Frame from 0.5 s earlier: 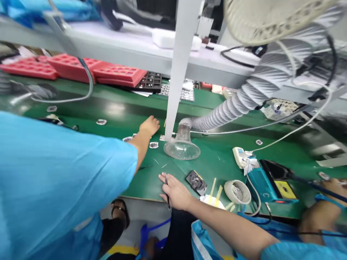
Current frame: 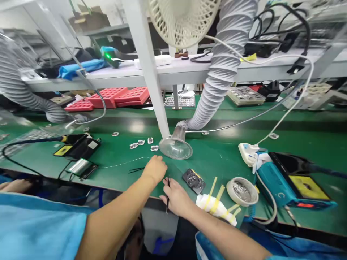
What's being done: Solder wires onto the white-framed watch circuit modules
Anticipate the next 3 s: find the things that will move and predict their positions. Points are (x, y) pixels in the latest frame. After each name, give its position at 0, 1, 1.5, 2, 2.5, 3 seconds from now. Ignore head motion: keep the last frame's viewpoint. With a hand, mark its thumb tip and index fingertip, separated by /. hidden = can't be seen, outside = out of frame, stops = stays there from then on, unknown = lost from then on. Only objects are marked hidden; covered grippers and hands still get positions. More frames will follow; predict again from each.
white-framed watch module: (165, 131) (165, 131) (171, 179) (163, 178) (160, 180) (160, 180)
black tweezers: (168, 194) (178, 186) (175, 182) (168, 180) (181, 182) (184, 182)
left hand: (164, 172)/(163, 167) (144, 186)/(143, 188) unknown
right hand: (160, 194)/(160, 188) (171, 182)/(173, 186) (168, 182)/(167, 181) (161, 181)/(159, 180) (176, 179)/(174, 174) (179, 180)/(177, 179)

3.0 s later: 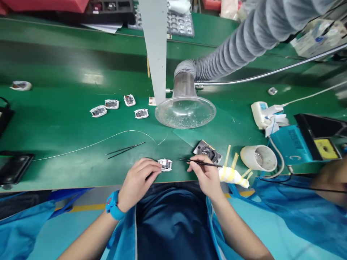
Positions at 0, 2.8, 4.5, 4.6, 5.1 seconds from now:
black tweezers: (202, 163) (183, 156) stops
thin silver solder wire: (106, 139) (85, 149) (107, 143) stops
left hand: (161, 171)/(163, 172) (146, 177)/(147, 182) (151, 168)/(152, 172) stops

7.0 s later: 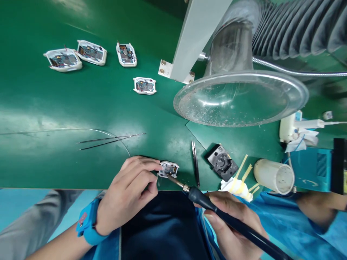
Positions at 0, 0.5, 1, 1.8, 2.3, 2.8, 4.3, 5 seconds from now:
white-framed watch module: (169, 169) (168, 169) (168, 169) (167, 176) (167, 176) (167, 176) (174, 171) (175, 171)
black tweezers: (195, 163) (195, 163) (195, 163) (195, 163) (195, 163) (124, 216) (132, 185) (134, 184)
dark blue soldering iron: (217, 210) (214, 210) (214, 211) (201, 180) (211, 198) (226, 224) (188, 183) (190, 186)
thin silver solder wire: (81, 129) (81, 130) (82, 128) (68, 145) stops
left hand: (154, 177)/(157, 186) (156, 176)/(159, 184) (153, 175)/(155, 182) (184, 209)/(184, 204) unknown
right hand: (202, 211)/(200, 203) (198, 207)/(191, 202) (202, 213)/(194, 206) (199, 199)/(188, 194) (208, 214)/(182, 196) (203, 224)/(191, 225) (176, 194)/(174, 202) (179, 194)/(175, 201)

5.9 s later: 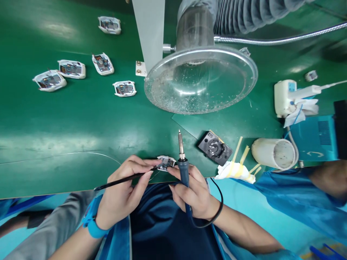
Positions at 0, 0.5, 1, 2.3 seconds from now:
dark blue soldering iron: (184, 176) (221, 188) (226, 195) (210, 193)
right hand: (173, 187)/(171, 192) (209, 197)/(216, 176) (213, 201)/(213, 185) (194, 188)/(190, 187)

